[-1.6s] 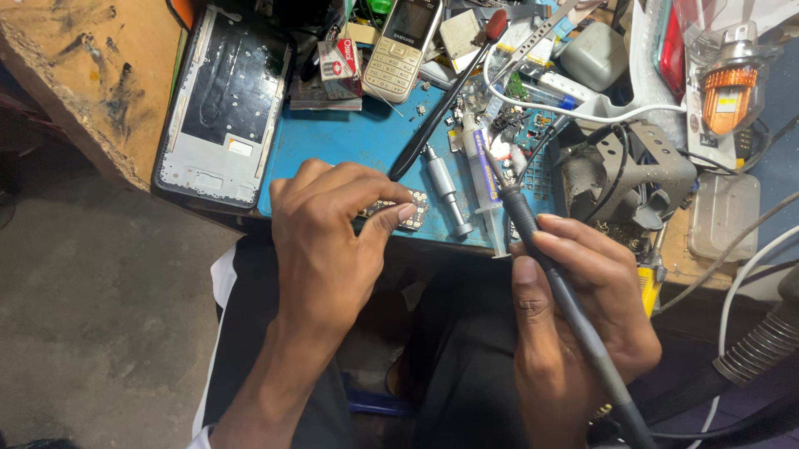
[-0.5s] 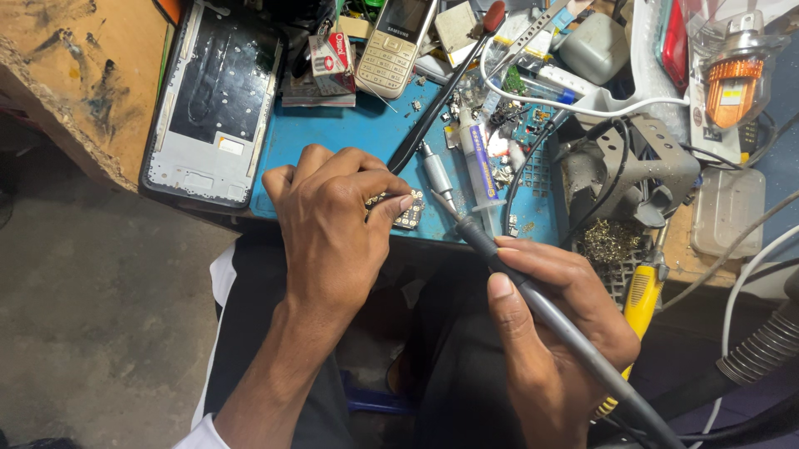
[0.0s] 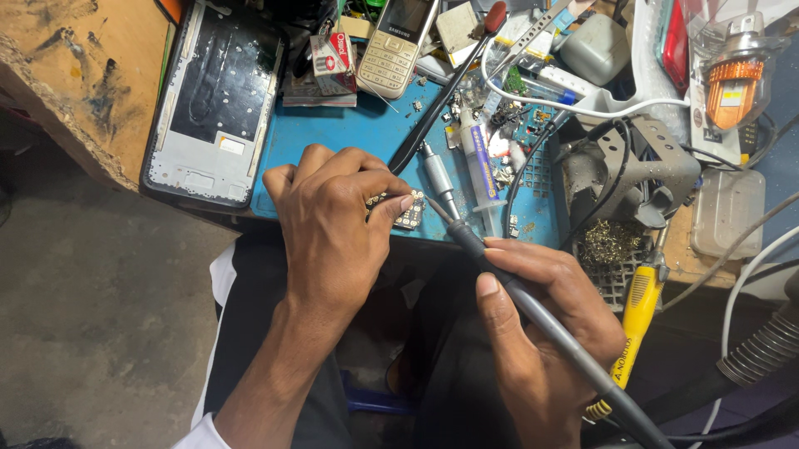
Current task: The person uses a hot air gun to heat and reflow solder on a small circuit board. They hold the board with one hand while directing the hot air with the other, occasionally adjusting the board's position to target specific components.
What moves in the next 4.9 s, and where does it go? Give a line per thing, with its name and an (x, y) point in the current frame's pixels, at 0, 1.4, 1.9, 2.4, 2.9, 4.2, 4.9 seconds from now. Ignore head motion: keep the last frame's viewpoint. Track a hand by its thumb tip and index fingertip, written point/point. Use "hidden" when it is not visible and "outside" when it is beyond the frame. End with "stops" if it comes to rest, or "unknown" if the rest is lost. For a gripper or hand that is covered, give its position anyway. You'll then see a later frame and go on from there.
dark grey soldering iron: (536, 312) (534, 316) (531, 316) (533, 318) (537, 320) (509, 323) (497, 329)
right hand: (486, 276)/(494, 253) (481, 279)/(490, 255) (481, 282)/(490, 259) (486, 285)/(492, 261) (488, 283)/(497, 263) (469, 298)/(475, 274) (460, 296)/(466, 279)

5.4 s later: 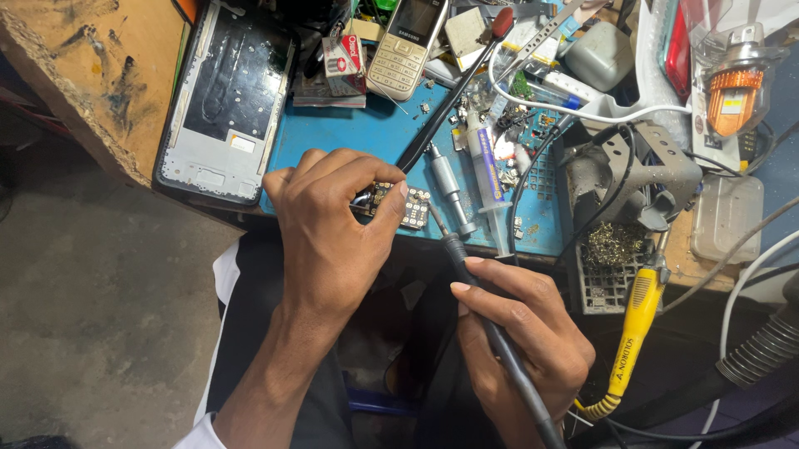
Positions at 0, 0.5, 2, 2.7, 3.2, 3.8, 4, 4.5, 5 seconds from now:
dark grey soldering iron: (494, 331) (502, 328) (529, 323) (532, 321) (533, 319) (538, 321) (537, 321) (539, 323) (547, 321)
small keypad circuit board: (388, 203) (389, 202) (396, 203) (399, 206) (397, 207) (413, 208) stops
left hand: (409, 189)/(402, 187) (410, 196)/(407, 175) (418, 195)/(421, 121) (413, 200)/(411, 123) (418, 204)/(410, 197) (411, 197)/(408, 197) (411, 197)/(408, 202) (390, 209)/(411, 201) (413, 199)/(417, 196)
right hand: (461, 300)/(461, 284) (468, 299)/(474, 282) (499, 299)/(507, 286) (502, 301)/(510, 284) (504, 304)/(511, 284) (505, 298)/(513, 281) (505, 298)/(513, 281) (505, 297)/(517, 280) (515, 297)/(523, 280)

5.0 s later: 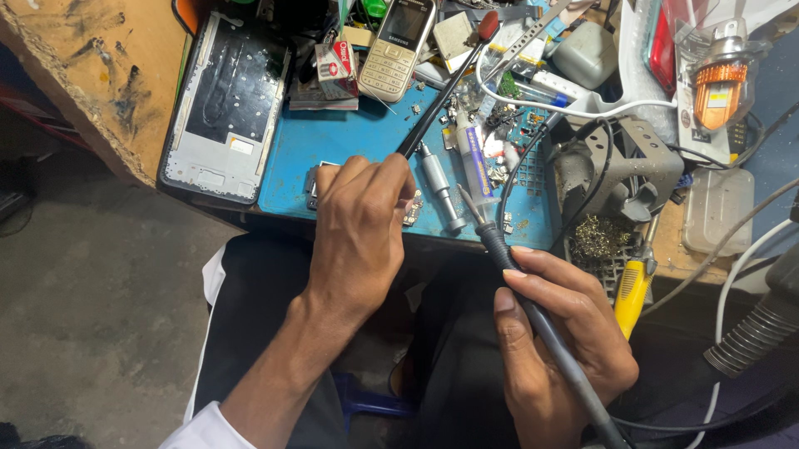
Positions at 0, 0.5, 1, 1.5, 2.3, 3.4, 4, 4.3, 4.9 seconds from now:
dark grey soldering iron: (538, 317) (542, 316) (537, 310) (537, 307) (518, 311) (539, 308) (533, 307) (527, 307) (517, 311)
left hand: (408, 199)/(411, 195) (400, 195)/(381, 145) (396, 183)/(382, 123) (398, 174)/(387, 116) stops
right hand: (507, 293)/(514, 276) (508, 293)/(519, 270) (507, 292)/(519, 272) (500, 288)/(506, 265) (482, 299)/(483, 275) (497, 271)/(511, 258) (490, 272)/(504, 256) (486, 276)/(499, 260) (479, 285)/(488, 268)

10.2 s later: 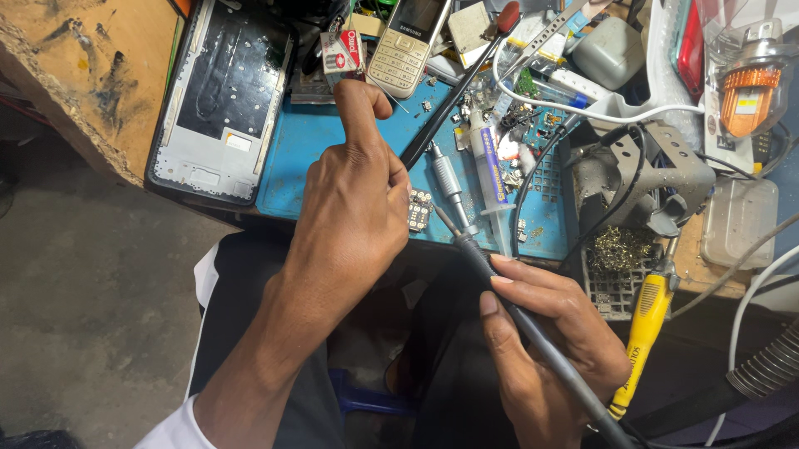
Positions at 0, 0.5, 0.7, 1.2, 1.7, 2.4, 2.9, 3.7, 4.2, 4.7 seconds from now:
dark grey soldering iron: (528, 324) (523, 324) (524, 324) (527, 325) (522, 324) (522, 324) (519, 325) (514, 327) (550, 325) (545, 321)
right hand: (491, 297)/(499, 281) (486, 299)/(497, 283) (488, 297)/(496, 281) (491, 299)/(500, 283) (485, 297)/(496, 281) (486, 299)/(494, 282) (483, 300)/(491, 287) (476, 307)/(486, 294) (506, 288)/(520, 274) (503, 283)/(516, 272)

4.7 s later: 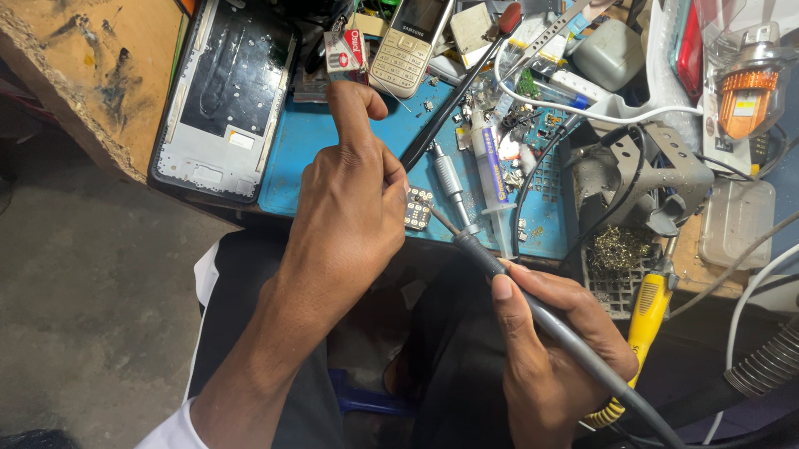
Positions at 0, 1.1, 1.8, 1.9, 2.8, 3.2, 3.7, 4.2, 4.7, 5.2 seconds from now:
dark grey soldering iron: (546, 319) (539, 320) (538, 322) (533, 322) (520, 325) (540, 324) (575, 308) (580, 306) (575, 315) (565, 308)
small keypad circuit board: (413, 208) (412, 209) (412, 209) (411, 209) (412, 210) (413, 208) (410, 206) (379, 209) stops
left hand: (401, 171)/(379, 109) (398, 172)/(379, 106) (397, 173)/(378, 104) (397, 173)/(378, 104) (396, 173)/(379, 107) (397, 171)/(378, 109) (397, 174)/(373, 113) (403, 171)/(373, 122) (370, 99)/(372, 32) (383, 103)/(389, 86)
right hand: (504, 281)/(517, 271) (498, 285)/(511, 274) (498, 286)/(509, 275) (496, 290)/(506, 277) (483, 293)/(494, 282) (506, 293)/(518, 282) (521, 262)/(537, 252) (519, 256)/(536, 235) (520, 272)/(538, 251) (498, 251)/(512, 227)

